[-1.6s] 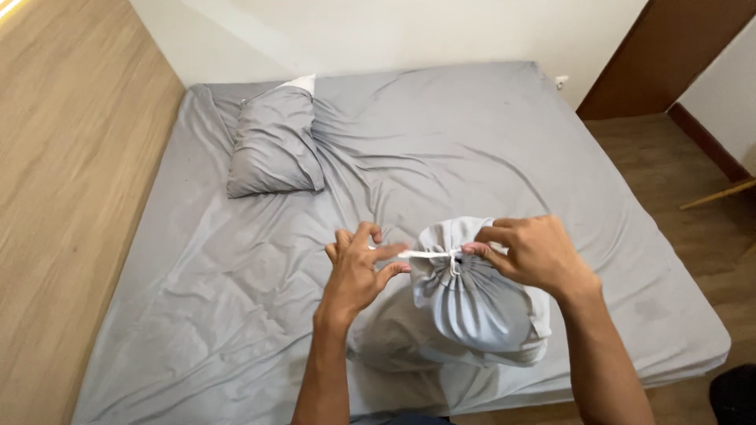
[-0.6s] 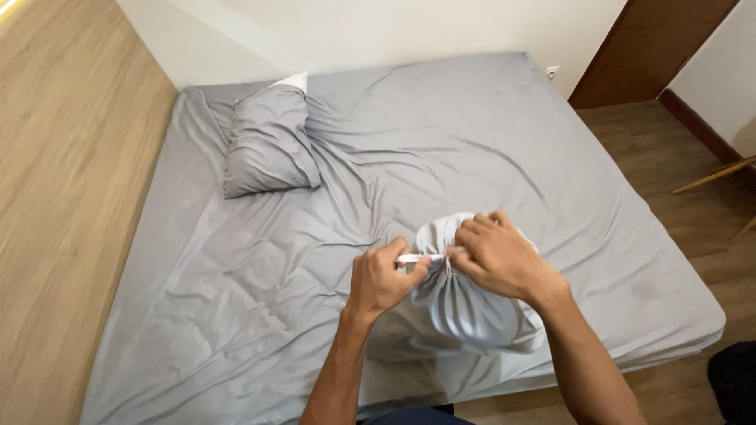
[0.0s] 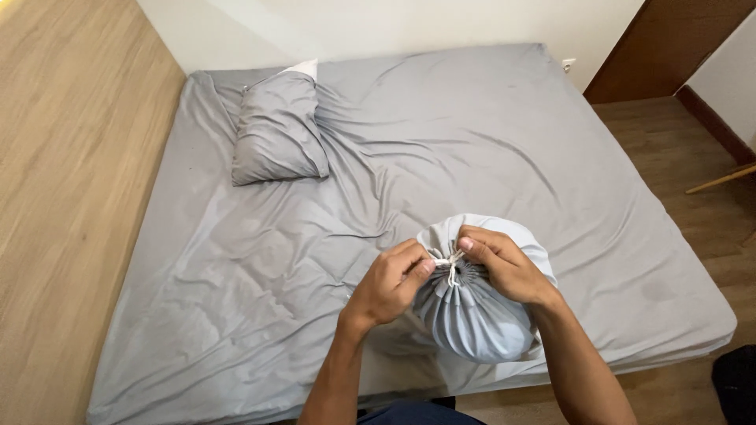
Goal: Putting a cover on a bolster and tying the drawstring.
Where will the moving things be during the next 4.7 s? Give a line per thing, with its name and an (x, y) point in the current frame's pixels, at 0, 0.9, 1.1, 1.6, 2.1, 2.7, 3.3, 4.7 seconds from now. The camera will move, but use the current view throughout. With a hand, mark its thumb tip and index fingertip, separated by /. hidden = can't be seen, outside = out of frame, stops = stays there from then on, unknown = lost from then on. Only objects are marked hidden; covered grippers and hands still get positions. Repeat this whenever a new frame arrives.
light grey bolster with drawstring cover: (477, 301) (454, 311) (449, 312) (439, 310) (441, 311) stops
left hand: (430, 262)/(429, 263) (411, 253)/(426, 258) (415, 255)/(424, 256) (411, 249)/(422, 245) (412, 254)/(425, 253) (409, 257)/(423, 247) (408, 235)/(416, 223) (416, 240)/(424, 230)
right hand: (464, 241)/(462, 263) (474, 265)/(463, 260) (464, 261)/(452, 261) (455, 245)/(440, 253) (462, 263)/(445, 263) (462, 251)/(446, 257) (442, 239)/(434, 235) (470, 201)/(458, 236)

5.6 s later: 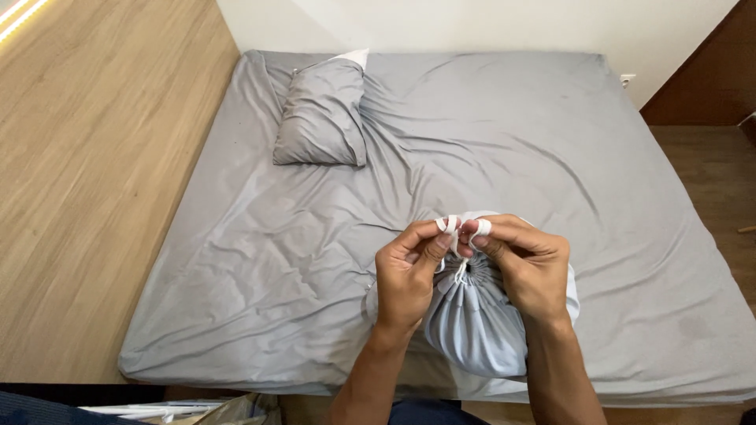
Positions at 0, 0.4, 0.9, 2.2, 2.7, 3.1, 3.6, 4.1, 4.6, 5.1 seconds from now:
light grey bolster with drawstring cover: (472, 305) (482, 303) (482, 297) (487, 300) (489, 300) (498, 295) (510, 302) (503, 323) (484, 314) (484, 319)
left hand: (448, 235)/(455, 225) (460, 237)/(439, 209) (464, 238)/(472, 224) (432, 214)/(453, 222) (470, 260)/(485, 233) (473, 243)/(469, 244) (475, 247)/(462, 253) (435, 237)/(450, 265) (460, 238)/(472, 227) (468, 242)/(470, 238)
right hand: (478, 237)/(473, 224) (488, 242)/(491, 232) (485, 233)/(487, 224) (510, 246)/(490, 233) (538, 232)/(514, 216) (580, 221)/(595, 189) (523, 261)/(518, 243) (544, 266)/(534, 287) (505, 250)/(489, 250) (503, 245)/(501, 247)

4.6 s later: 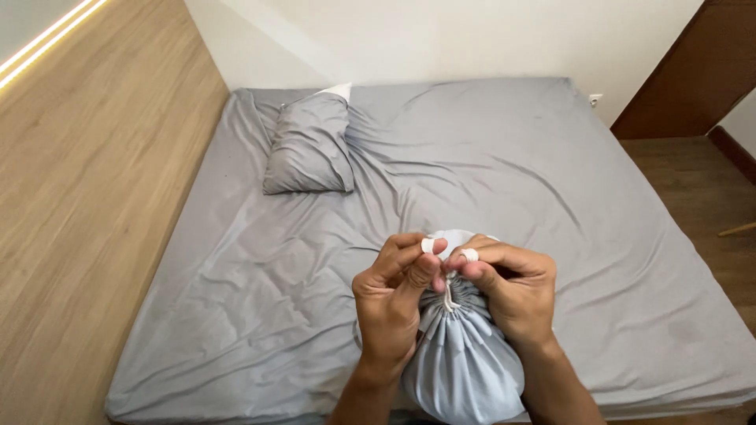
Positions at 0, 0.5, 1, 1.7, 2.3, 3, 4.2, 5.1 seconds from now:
light grey bolster with drawstring cover: (456, 331) (458, 335) (459, 333) (460, 334) (458, 330) (464, 329) (467, 325) (475, 325)
left hand: (427, 257)/(440, 247) (437, 261)/(440, 257) (435, 251)/(434, 239) (433, 249)/(433, 238) (434, 253)/(436, 243) (438, 250)/(442, 239) (449, 250)/(456, 240) (452, 255)/(460, 255)
right hand: (472, 267)/(458, 267) (472, 262)/(471, 264) (468, 258)/(461, 237) (452, 268)/(458, 246) (501, 269)/(527, 196) (497, 241)/(481, 259) (463, 263)/(468, 248) (475, 276)/(483, 250)

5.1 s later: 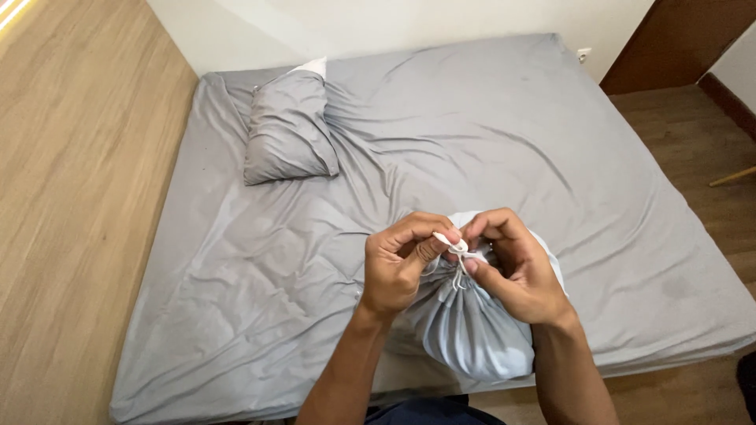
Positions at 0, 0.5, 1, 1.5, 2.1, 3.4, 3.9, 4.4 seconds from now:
light grey bolster with drawstring cover: (470, 307) (459, 312) (455, 310) (456, 323) (449, 321) (352, 277) (504, 232) (579, 250)
left hand: (443, 238)/(451, 237) (440, 249)/(444, 250) (431, 242)/(433, 232) (435, 262)/(435, 255) (412, 290)/(417, 288) (338, 213)/(289, 188) (451, 234)/(429, 195) (540, 226)/(525, 194)
right hand: (468, 257)/(475, 230) (465, 244)/(470, 225) (480, 223)/(461, 218) (450, 257)/(441, 241) (473, 239)/(466, 240) (379, 345)/(406, 217) (572, 209)/(579, 195) (592, 245)/(617, 208)

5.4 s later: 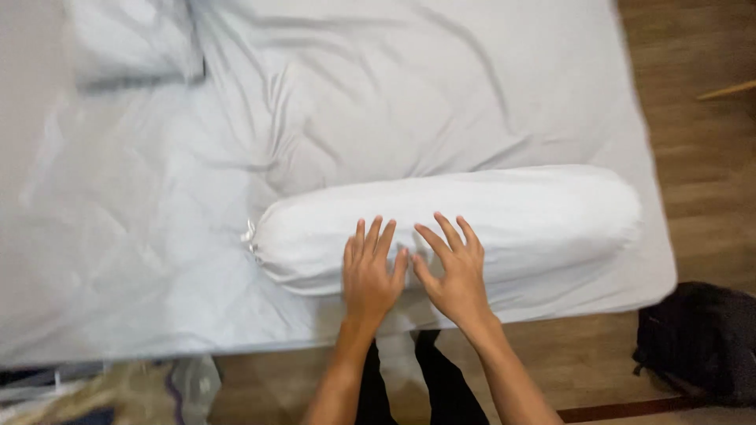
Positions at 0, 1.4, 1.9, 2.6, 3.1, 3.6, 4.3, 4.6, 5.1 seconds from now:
light grey bolster with drawstring cover: (443, 228) (439, 229) (392, 222) (394, 236) (439, 231) (435, 237) (425, 231) (395, 241) (386, 237)
left hand: (403, 252)/(391, 222) (429, 219)/(414, 204) (499, 209)/(490, 193) (484, 179)/(468, 173) (395, 187)/(380, 189) (307, 210)/(294, 208) (384, 194)/(372, 190) (455, 200)/(441, 190) (506, 201)/(495, 182)
right hand: (416, 263)/(418, 231) (436, 220)/(441, 202) (502, 204)/(514, 185) (490, 177)/(487, 170) (402, 193)/(407, 182) (316, 217)/(324, 200) (386, 195)/(390, 184) (456, 204)/(460, 190) (505, 201)/(508, 184)

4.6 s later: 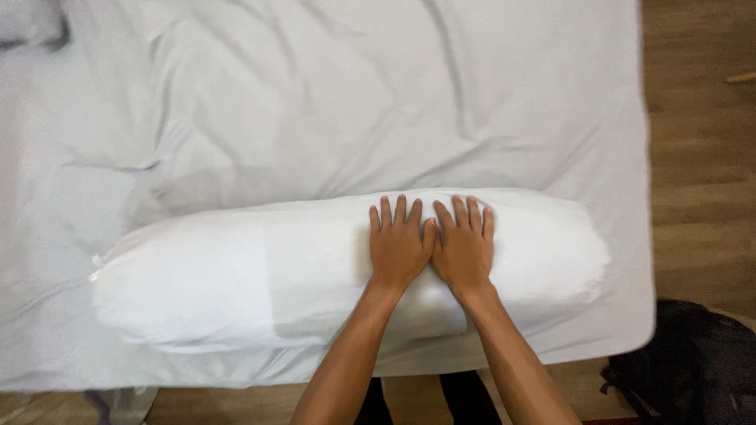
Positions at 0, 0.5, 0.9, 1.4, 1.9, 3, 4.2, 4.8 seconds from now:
light grey bolster with drawstring cover: (352, 269) (330, 279) (354, 268) (411, 258) (381, 260) (363, 276) (417, 304) (409, 297)
left hand: (432, 221)/(417, 202) (498, 229)/(488, 199) (467, 240)/(463, 212) (299, 281)/(284, 251) (222, 289)/(192, 265) (459, 277)/(457, 245) (513, 278)/(508, 252) (452, 294)/(433, 244)
right hand: (433, 225)/(443, 204) (496, 231)/(505, 206) (466, 253)/(472, 221) (304, 293)/(296, 262) (233, 300)/(217, 271) (504, 278)/(535, 256) (537, 289)/(550, 271) (454, 283)/(456, 245)

